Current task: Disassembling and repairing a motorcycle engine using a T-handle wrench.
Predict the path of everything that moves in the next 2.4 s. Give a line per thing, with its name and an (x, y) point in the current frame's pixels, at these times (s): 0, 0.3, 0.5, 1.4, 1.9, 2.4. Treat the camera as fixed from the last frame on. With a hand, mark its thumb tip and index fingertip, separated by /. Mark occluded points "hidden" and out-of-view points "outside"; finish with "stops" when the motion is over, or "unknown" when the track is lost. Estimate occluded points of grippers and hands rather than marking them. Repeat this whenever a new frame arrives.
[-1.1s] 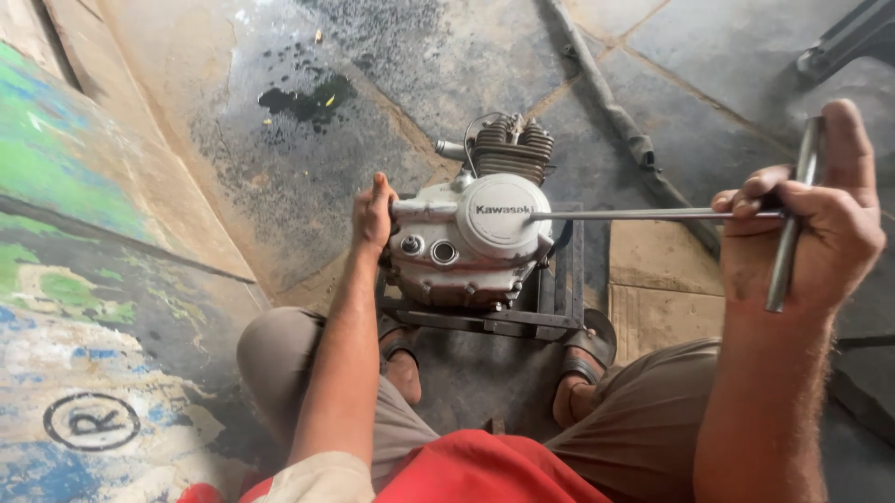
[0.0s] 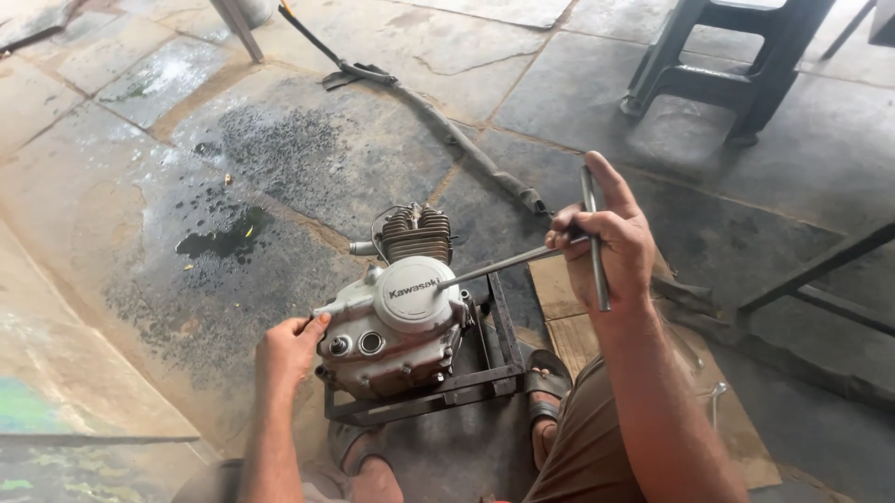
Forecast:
left hand: (324, 310)/(312, 326) (330, 321)/(318, 342) (331, 320)/(319, 340) (291, 307)/(315, 312) (299, 312)/(308, 327) (305, 334)/(307, 340)
right hand: (586, 219)/(589, 153) (585, 220)/(585, 154) (583, 223)/(582, 155) (576, 219)/(577, 148) stops

